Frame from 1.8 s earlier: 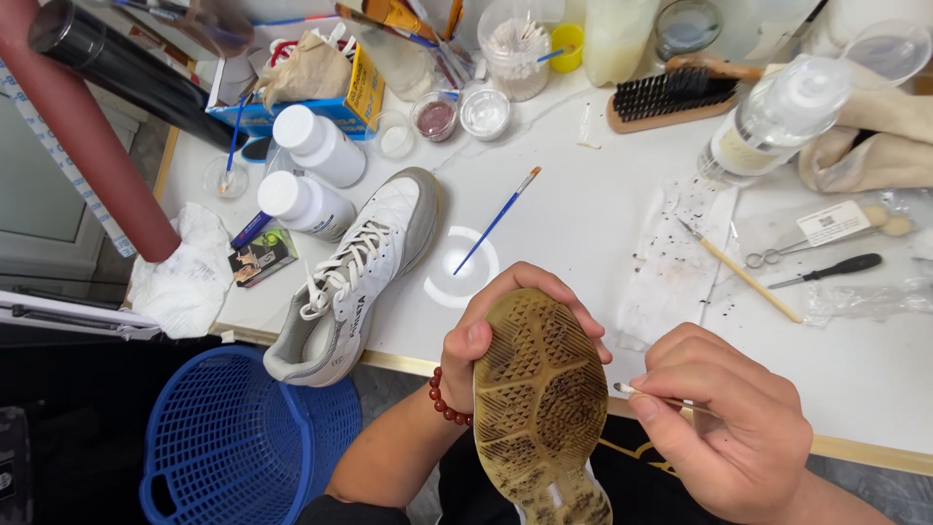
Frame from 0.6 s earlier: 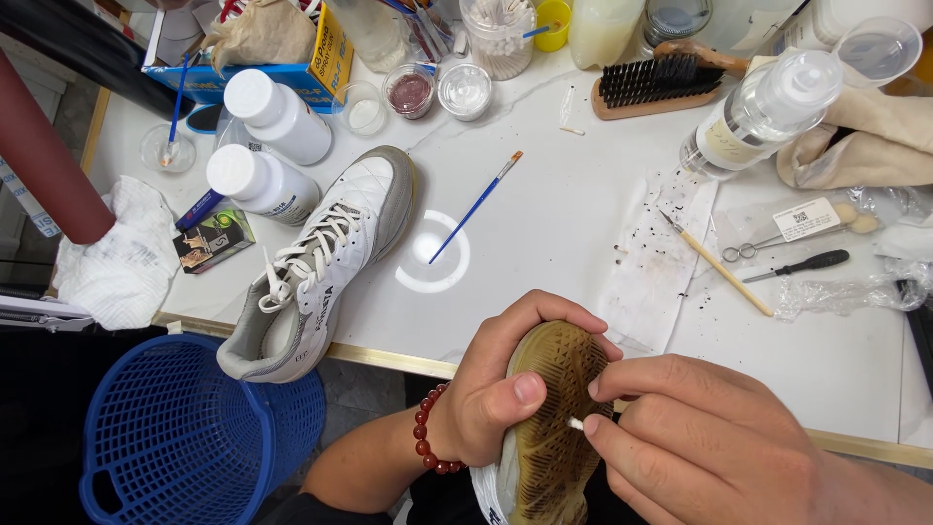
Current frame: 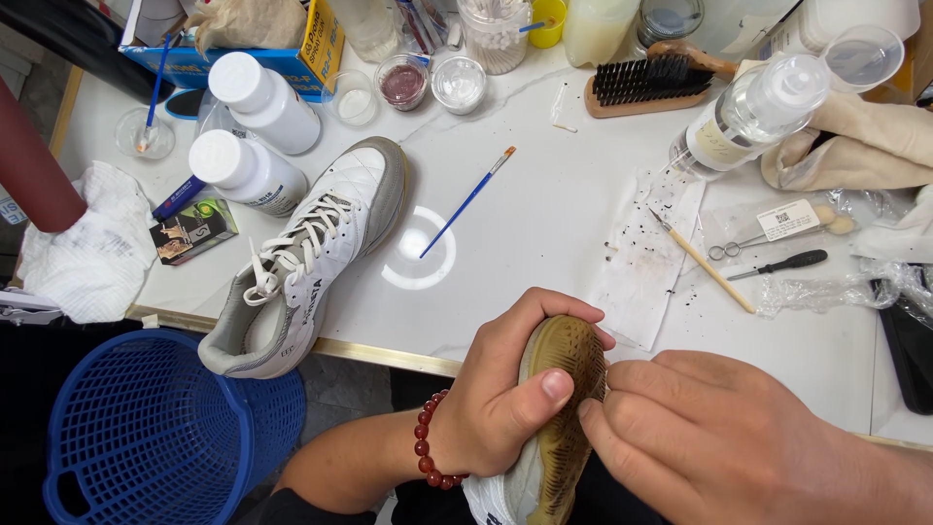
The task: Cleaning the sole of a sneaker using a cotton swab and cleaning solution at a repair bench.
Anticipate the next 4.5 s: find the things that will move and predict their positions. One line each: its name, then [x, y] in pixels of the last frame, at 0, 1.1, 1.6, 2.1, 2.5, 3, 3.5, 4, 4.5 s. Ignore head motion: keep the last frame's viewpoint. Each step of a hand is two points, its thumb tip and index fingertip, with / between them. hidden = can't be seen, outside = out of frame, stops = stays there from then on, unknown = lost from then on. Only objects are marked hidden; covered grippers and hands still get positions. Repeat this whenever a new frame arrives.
wooden cotton swab: hidden [579, 424] [596, 397] [611, 373] [630, 386] [596, 396] [577, 416] [575, 408] [599, 388]
left hand: [565, 376]/[591, 317] [530, 387]/[581, 324] [561, 378]/[576, 316] [514, 367]/[552, 312] [516, 372]/[557, 313] [516, 379]/[564, 320] [526, 392]/[570, 325] [552, 386]/[572, 319] [557, 380]/[569, 307]
right hand: [630, 460]/[595, 404] [579, 419]/[596, 404] [630, 463]/[592, 416] [625, 379]/[630, 360] [609, 390]/[604, 375] [594, 396]/[601, 387] [595, 425]/[600, 403] [606, 427]/[587, 396] [649, 434]/[619, 377]

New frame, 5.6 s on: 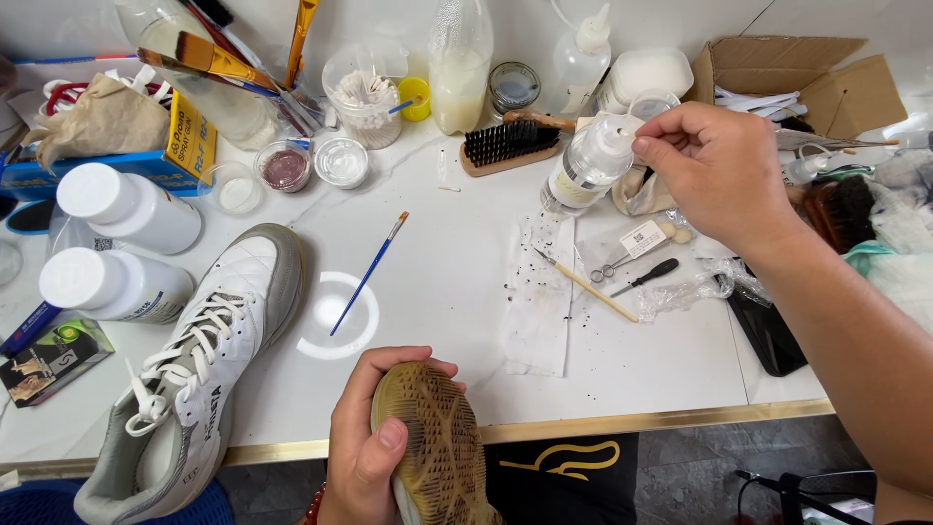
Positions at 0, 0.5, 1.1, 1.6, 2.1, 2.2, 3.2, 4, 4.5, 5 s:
wooden cotton swab: [636, 136] [638, 135] [632, 136] [635, 113] [624, 136] [621, 141] [627, 136] [635, 125] [625, 136] [623, 139]
right hand: [645, 140]/[646, 134] [655, 142]/[645, 138] [644, 154]/[642, 139] [655, 129]/[650, 116] [623, 146]/[625, 119] [621, 148]/[621, 120] [641, 147]/[639, 143] [651, 131]/[651, 140] [642, 142]/[644, 152] [643, 143]/[643, 151]

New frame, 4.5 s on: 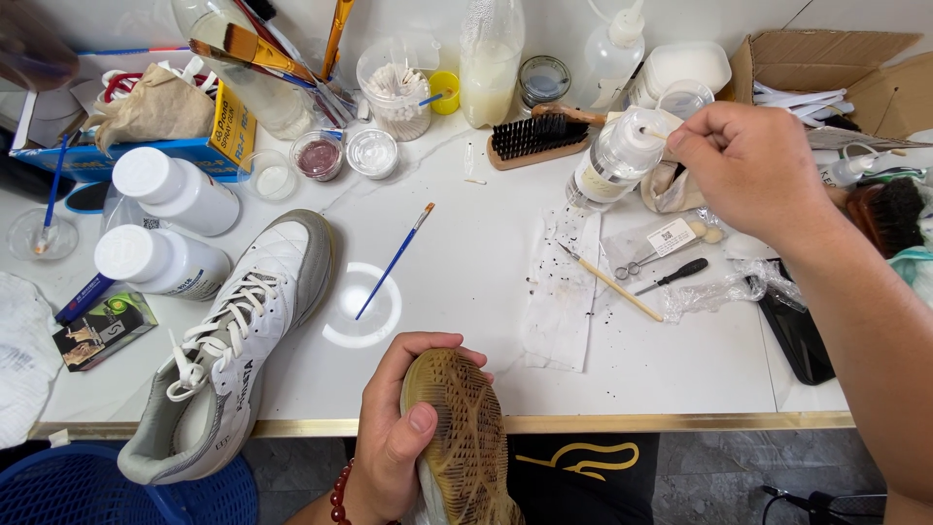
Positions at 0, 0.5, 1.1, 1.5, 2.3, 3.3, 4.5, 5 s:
sneaker with brown gum sole: [456, 440] [453, 442] [447, 458] [452, 461] [467, 462] [478, 459] [476, 464] [463, 468]
wooden cotton swab: [659, 136] [656, 138] [520, 415] [497, 424] [498, 428] [508, 442] [507, 437] [531, 440]
left hand: [429, 401]/[459, 345] [427, 403]/[455, 344] [394, 428]/[459, 361] [410, 432]/[464, 368] [455, 446]/[479, 372] [474, 471]/[478, 379] [466, 466]/[473, 381] [406, 482]/[463, 398]
right hand: [676, 141]/[678, 152] [678, 142]/[678, 151] [531, 416]/[532, 401] [524, 426]/[517, 410] [517, 451]/[507, 425] [521, 448]/[526, 439] [537, 465]/[529, 433] [524, 454]/[524, 459]

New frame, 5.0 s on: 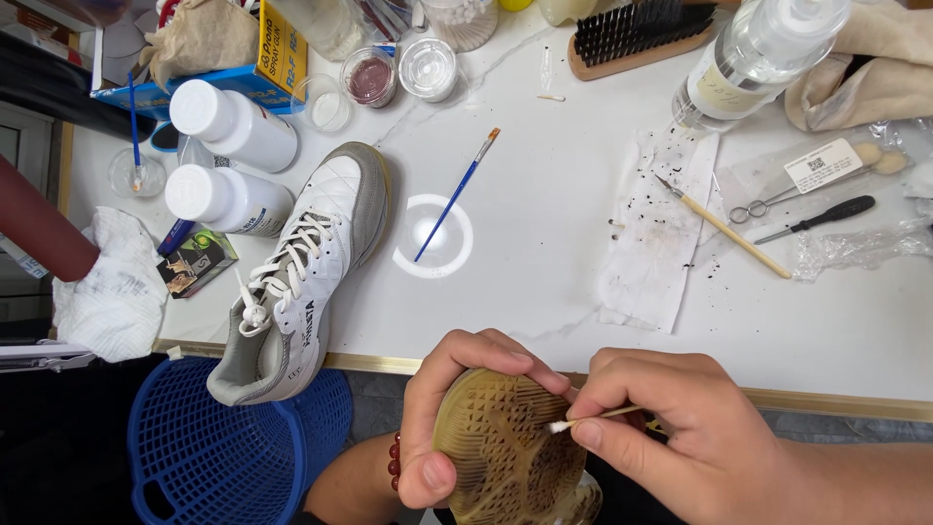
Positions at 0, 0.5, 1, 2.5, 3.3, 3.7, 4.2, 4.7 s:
sneaker with brown gum sole: [510, 449] [517, 450] [522, 447] [525, 440] stops
wooden cotton swab: [598, 417] [558, 433] [559, 416] [610, 403] [589, 407] [599, 396] [579, 409] [576, 412]
left hand: [442, 462]/[518, 365] [458, 467]/[524, 356] [494, 454]/[529, 344] [507, 441]/[529, 331] [513, 440]/[531, 333] [497, 441]/[523, 333] [507, 442]/[533, 336] [501, 454]/[532, 341]
right hand: [588, 432]/[588, 436] [605, 464]/[588, 437] [595, 446]/[573, 417] [599, 447]/[584, 381] [675, 457]/[641, 413] [616, 411]/[606, 399] [628, 424]/[607, 399] [610, 445]/[605, 418]

